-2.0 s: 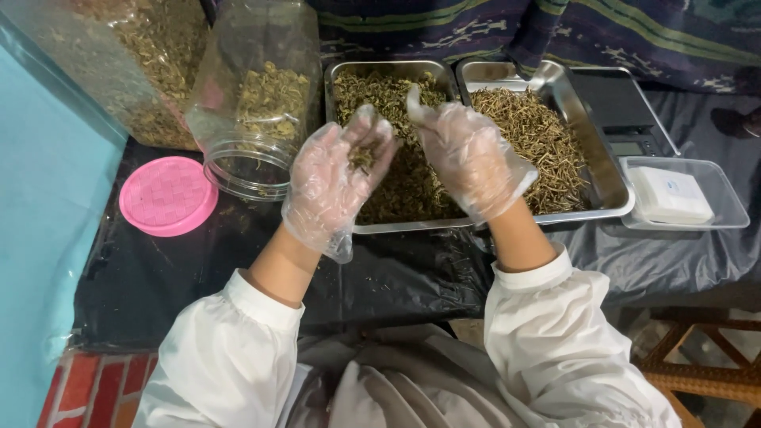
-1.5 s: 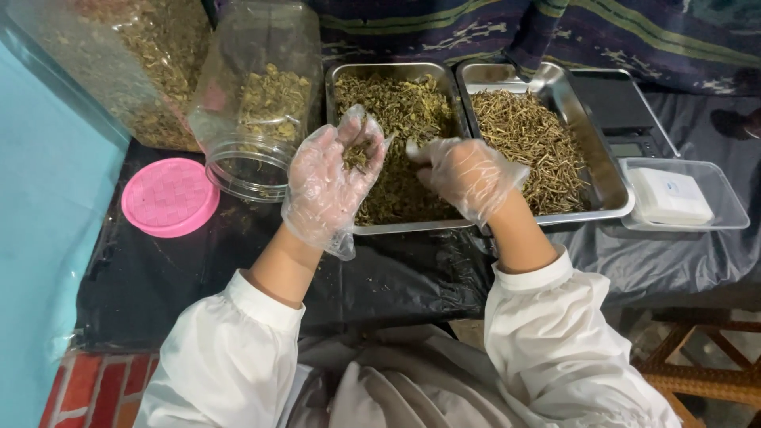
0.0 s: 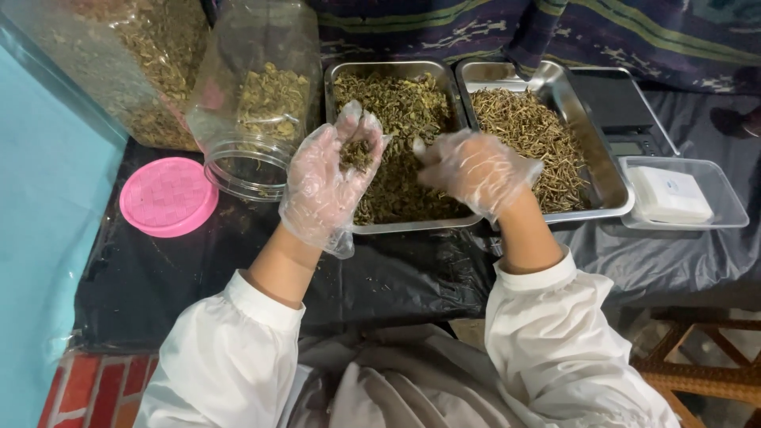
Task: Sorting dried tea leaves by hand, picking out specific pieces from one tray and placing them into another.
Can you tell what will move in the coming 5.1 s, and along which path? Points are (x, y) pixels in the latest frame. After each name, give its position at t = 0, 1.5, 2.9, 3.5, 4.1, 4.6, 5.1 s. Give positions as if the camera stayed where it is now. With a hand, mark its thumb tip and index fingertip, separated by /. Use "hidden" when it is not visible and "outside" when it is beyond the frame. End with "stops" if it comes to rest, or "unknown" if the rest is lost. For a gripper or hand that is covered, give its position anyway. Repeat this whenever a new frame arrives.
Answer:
small bunch of dried green tea leaves: (356, 155) (356, 158) (360, 160) (368, 165) (365, 162) (373, 168) (357, 164)
left hand: (331, 123)/(352, 116) (331, 126)/(356, 120) (334, 128)/(363, 118) (345, 131)/(375, 122) (337, 129)/(368, 119) (347, 133)/(366, 130) (332, 134)/(362, 121)
right hand: (418, 151)/(411, 154) (415, 155)/(412, 139) (431, 134)/(426, 119) (428, 126)/(428, 119) (437, 129)/(425, 107) (397, 143)/(380, 124) (379, 183)/(372, 172)

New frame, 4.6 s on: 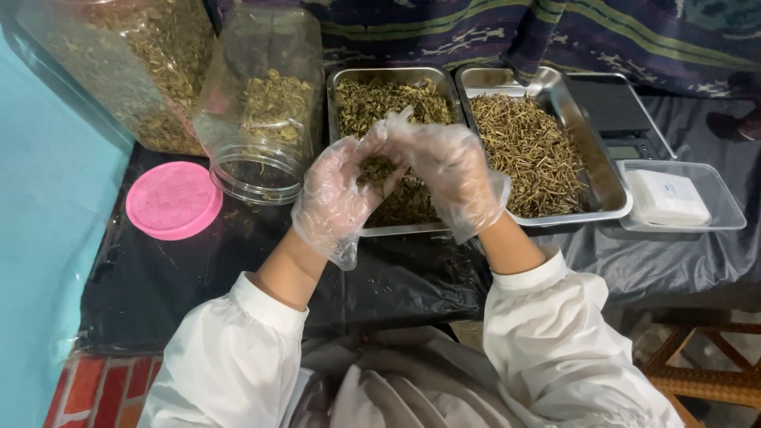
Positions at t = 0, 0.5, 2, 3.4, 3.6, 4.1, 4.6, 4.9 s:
small bunch of dried green tea leaves: (375, 171) (359, 168) (349, 147) (353, 151) (355, 152) (357, 159) (358, 157) (376, 166)
left hand: (350, 137)/(368, 134) (335, 138)/(364, 126) (316, 120)/(344, 110) (322, 124)/(352, 114) (324, 125)/(356, 115) (341, 131)/(348, 129) (338, 131)/(353, 125) (347, 129)/(372, 129)
right hand: (399, 146)/(382, 128) (381, 186)/(374, 175) (392, 187)/(385, 170) (433, 159)/(417, 156) (445, 128)/(428, 119) (406, 150)/(400, 146) (430, 137)/(417, 135) (396, 150)/(391, 136)

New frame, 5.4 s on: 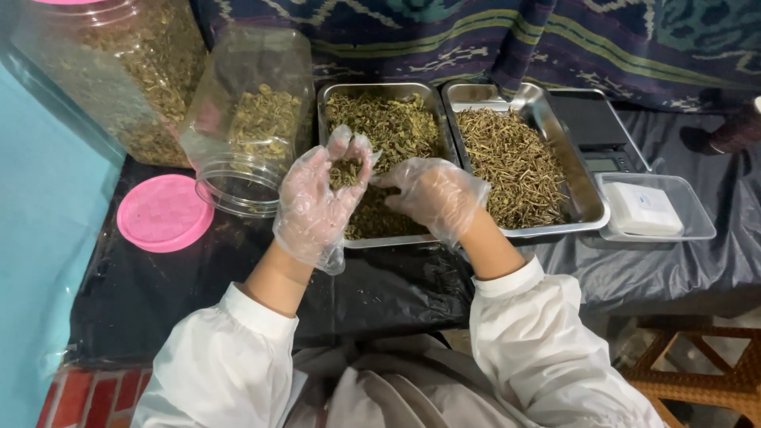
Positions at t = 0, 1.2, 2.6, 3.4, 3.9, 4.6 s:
left hand: (326, 145)/(334, 151) (335, 152)/(362, 144) (248, 126)/(252, 120) (247, 192)/(232, 197) (316, 208)/(316, 194) (320, 36)/(352, 22)
right hand: (385, 198)/(381, 185) (398, 162)/(394, 155) (406, 179)/(402, 167) (406, 181)/(401, 170) (415, 134)/(412, 113) (398, 125)/(404, 127)

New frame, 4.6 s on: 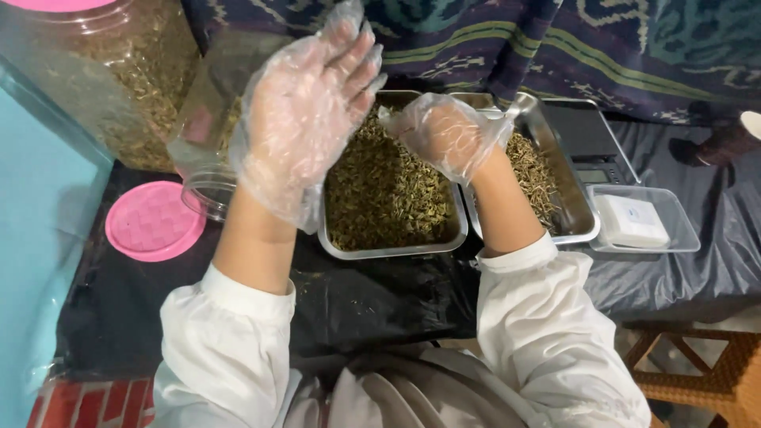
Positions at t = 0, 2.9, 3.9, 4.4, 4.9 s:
left hand: (320, 46)/(353, 31) (365, 126)/(381, 108) (365, 134)/(379, 115) (368, 135)/(381, 117) (371, 137)/(384, 120)
right hand: (396, 131)/(401, 133) (444, 100)/(429, 116) (420, 133)/(396, 127) (548, 102)/(457, 129) (556, 111)/(485, 162)

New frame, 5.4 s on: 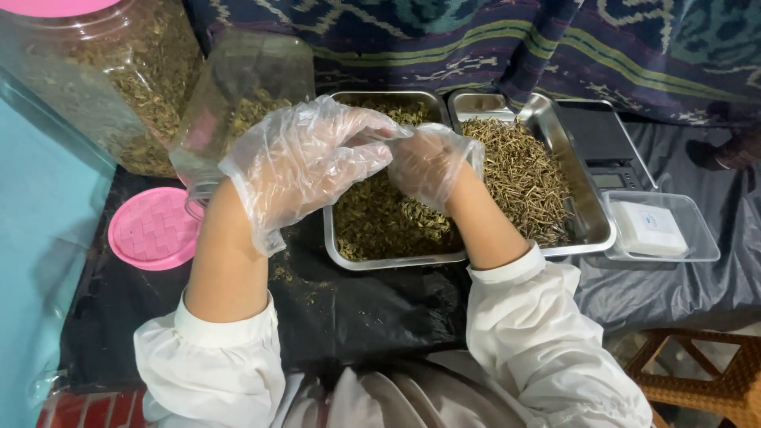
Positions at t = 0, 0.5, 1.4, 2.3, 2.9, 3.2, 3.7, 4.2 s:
left hand: (381, 151)/(393, 131) (380, 154)/(393, 133) (379, 154)/(391, 134) (404, 140)/(400, 126) (397, 198)/(402, 154) (387, 180)/(391, 161) (399, 138)/(402, 126) (387, 110)/(394, 117)
right hand: (418, 172)/(421, 160) (572, 125)/(448, 132) (424, 153)/(414, 137) (430, 143)/(435, 143) (437, 158)/(435, 159) (439, 142)/(431, 145) (460, 140)/(441, 141) (493, 141)/(475, 145)

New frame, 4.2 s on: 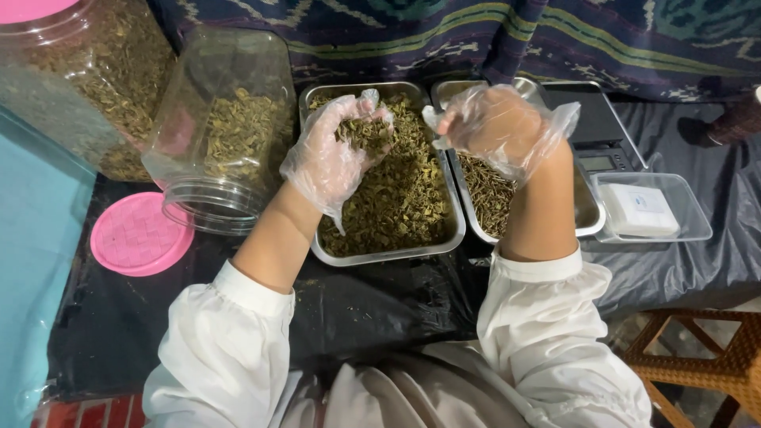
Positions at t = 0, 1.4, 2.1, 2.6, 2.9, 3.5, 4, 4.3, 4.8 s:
handful of dried green tea leaves: (365, 134) (374, 143) (381, 142) (373, 146) (379, 145) (376, 145) (372, 147) stops
left hand: (361, 101)/(369, 108) (365, 114)/(385, 116) (367, 115)/(400, 115) (374, 121)/(397, 119) (377, 117)/(399, 118) (399, 165)/(385, 124) (385, 141)/(379, 136) (369, 120)/(378, 131) (392, 149)/(376, 143)
right hand: (471, 127)/(454, 133) (381, 122)/(373, 127) (484, 136)/(479, 122) (516, 123)/(395, 102) (472, 128)/(376, 111) (393, 149)/(349, 130) (358, 152)/(342, 137) (364, 150)/(356, 138) (372, 144)/(372, 139)

